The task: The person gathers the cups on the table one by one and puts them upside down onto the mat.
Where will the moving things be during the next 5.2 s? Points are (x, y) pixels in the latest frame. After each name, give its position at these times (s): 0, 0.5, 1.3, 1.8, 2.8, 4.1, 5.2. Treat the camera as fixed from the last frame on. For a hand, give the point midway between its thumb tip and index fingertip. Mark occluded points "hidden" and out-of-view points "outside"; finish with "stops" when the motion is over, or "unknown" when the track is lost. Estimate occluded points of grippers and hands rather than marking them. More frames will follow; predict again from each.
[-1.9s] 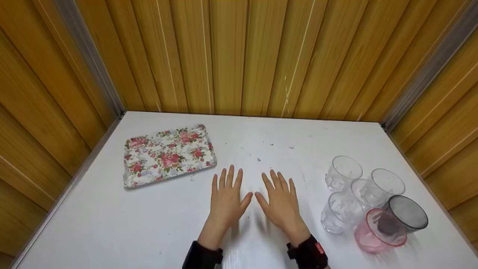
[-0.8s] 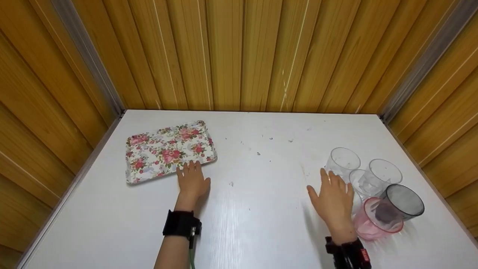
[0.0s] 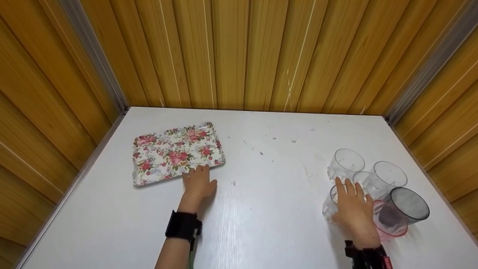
floral rectangular tray: (178, 153) (177, 152) (175, 148) (173, 145) (199, 159) stops
clear faceted cup: (340, 204) (313, 187) (256, 144) (232, 129) (217, 123) (193, 121) (187, 120)
left hand: (215, 175) (215, 176) (214, 177) (214, 177) (237, 195) (202, 132) (197, 130)
right hand: (339, 201) (317, 187) (270, 150) (250, 138) (233, 133) (216, 120) (216, 119)

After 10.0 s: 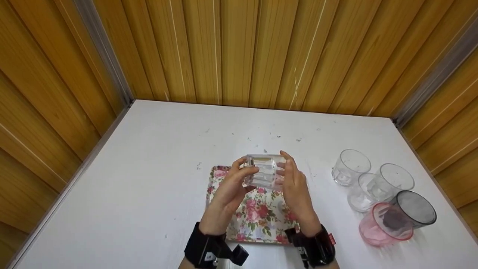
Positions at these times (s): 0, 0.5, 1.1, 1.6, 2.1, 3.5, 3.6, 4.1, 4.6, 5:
clear faceted cup: (264, 171) (264, 171) (263, 170) (262, 170) (259, 170) (255, 170) stops
right hand: (288, 158) (288, 159) (288, 158) (286, 159) (283, 161) (279, 166) (278, 166) (277, 167) stops

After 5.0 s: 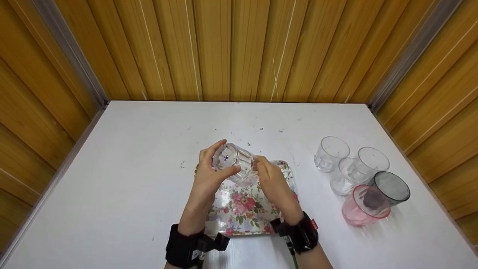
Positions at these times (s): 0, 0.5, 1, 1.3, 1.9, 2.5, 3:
right hand: (259, 162) (259, 169) (255, 169) (255, 169) (251, 170) (255, 169) (268, 165)

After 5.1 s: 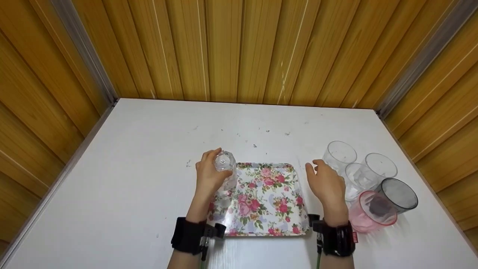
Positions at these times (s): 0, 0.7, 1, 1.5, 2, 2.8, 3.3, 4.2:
pink translucent cup: (371, 212) (371, 212) (371, 212) (371, 212) (371, 212) (365, 212) (365, 211) (351, 194)
right hand: (315, 165) (332, 167) (345, 170) (364, 180) (374, 185) (370, 195) (375, 196) (364, 181)

